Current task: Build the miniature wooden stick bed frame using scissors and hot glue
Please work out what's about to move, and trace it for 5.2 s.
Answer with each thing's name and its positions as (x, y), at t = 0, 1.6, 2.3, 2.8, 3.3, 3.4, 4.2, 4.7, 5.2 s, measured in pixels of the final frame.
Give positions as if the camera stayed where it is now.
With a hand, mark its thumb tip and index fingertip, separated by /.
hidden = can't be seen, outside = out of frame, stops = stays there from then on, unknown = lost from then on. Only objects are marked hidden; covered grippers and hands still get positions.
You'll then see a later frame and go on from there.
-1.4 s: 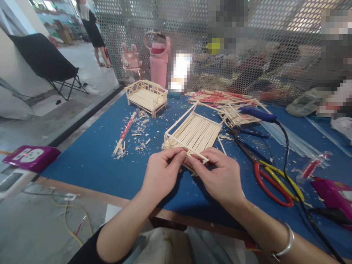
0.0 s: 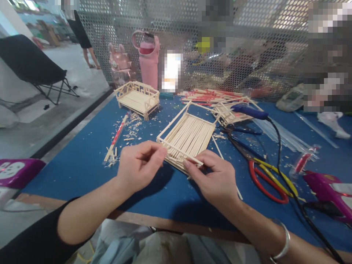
left hand: (167, 150)/(168, 156) (180, 159)/(187, 161) (173, 161)/(181, 157) (145, 143)/(146, 161) (165, 182)/(168, 181) (162, 182)/(167, 181) (176, 165)/(176, 156) (178, 160)/(182, 160) (182, 163)/(181, 160)
right hand: (187, 161)/(187, 168) (197, 165)/(191, 161) (226, 146)/(207, 158) unknown

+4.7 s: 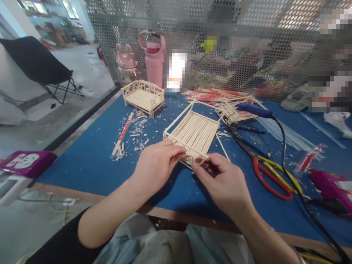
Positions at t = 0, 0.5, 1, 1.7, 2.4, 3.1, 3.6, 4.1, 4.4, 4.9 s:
miniature wooden stick bed frame: (191, 135) (191, 135) (191, 135) (190, 136) (202, 126) (205, 122) stops
left hand: (183, 154)/(186, 154) (187, 157)/(186, 154) (186, 157)/(186, 153) (161, 156)/(164, 131) (156, 132)/(145, 107) (200, 97)/(188, 97) (199, 99)/(183, 103) (204, 122)/(179, 104) (202, 124)/(179, 104) (208, 132)/(183, 110)
right hand: (195, 163)/(197, 167) (194, 163)/(193, 161) (194, 163)/(193, 162) (198, 169)/(198, 164) (240, 122)/(241, 105) (230, 90)/(225, 90) (221, 135)/(218, 121) (217, 140)/(215, 133) (214, 144)/(215, 141) (214, 144)/(211, 136)

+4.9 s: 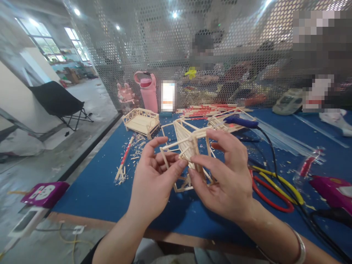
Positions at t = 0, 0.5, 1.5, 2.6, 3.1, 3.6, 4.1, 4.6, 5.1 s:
miniature wooden stick bed frame: (186, 149) (187, 148) (189, 153) (192, 157) stops
left hand: (187, 159)/(168, 140) (190, 162)/(166, 131) (192, 174)/(176, 142) (190, 178)/(189, 161) (196, 180)/(197, 171) (198, 179)/(199, 175) (200, 180)/(198, 176) (199, 180)/(196, 172) (196, 180)/(195, 174)
right hand: (196, 168)/(190, 162) (197, 163)/(191, 159) (195, 159)/(189, 154) (203, 174)/(198, 178) (201, 173)/(199, 178) (202, 173)/(199, 179) (221, 153)/(214, 143) (251, 154)/(251, 158) (239, 134)/(234, 123)

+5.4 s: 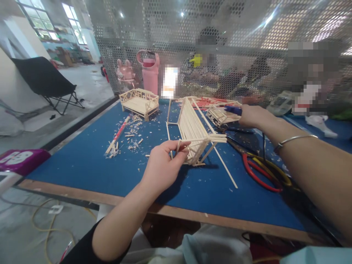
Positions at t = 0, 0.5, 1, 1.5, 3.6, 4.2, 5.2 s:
blue hot glue gun: (238, 111) (248, 132) (277, 190) (256, 188) hidden (226, 101) (234, 108)
left hand: (186, 150)/(190, 148) (183, 147)/(188, 145) (182, 151)/(186, 142) (175, 160)/(177, 162) (179, 155)/(181, 158) (163, 154)/(171, 148) (186, 154)/(187, 151)

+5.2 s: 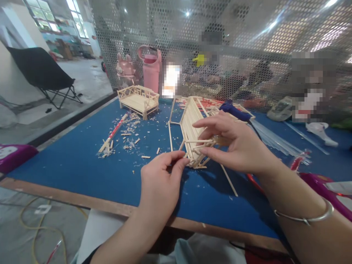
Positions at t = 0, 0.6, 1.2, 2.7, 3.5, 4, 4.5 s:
miniature wooden stick bed frame: (192, 131) (195, 131) (198, 133) (197, 138) stops
short wooden stick piece: hidden hidden (216, 175) (225, 178) (206, 172) (204, 175) (206, 172)
left hand: (185, 157)/(186, 154) (184, 161)/(187, 158) (184, 157)/(184, 149) (183, 135)/(186, 139) (201, 176)/(208, 175) (196, 176)/(203, 175) (201, 172)/(203, 173)
right hand: (201, 149)/(192, 128) (221, 147)/(220, 114) (208, 176)/(202, 176) (223, 178)/(216, 181) (209, 186)/(207, 171) (223, 178)/(231, 173) (222, 184)/(223, 189)

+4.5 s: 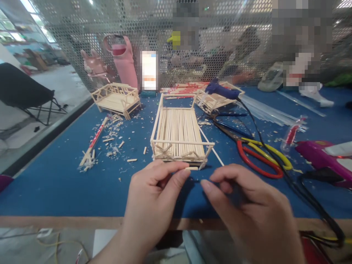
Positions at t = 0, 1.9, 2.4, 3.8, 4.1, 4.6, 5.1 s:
miniature wooden stick bed frame: (179, 132) (177, 119) (163, 148) (173, 91) (175, 90) (175, 87) (175, 87)
short wooden stick piece: (192, 169) (238, 111) hidden (177, 101) (169, 107) (166, 103) (165, 103)
left hand: (186, 171)/(190, 170) (198, 170)/(196, 164) (206, 174)/(212, 153) (143, 78)/(150, 80) (146, 76)/(147, 79) (146, 77)/(143, 79) (152, 82)/(144, 76)
right hand: (209, 180)/(211, 185) (241, 104)/(234, 117) unknown

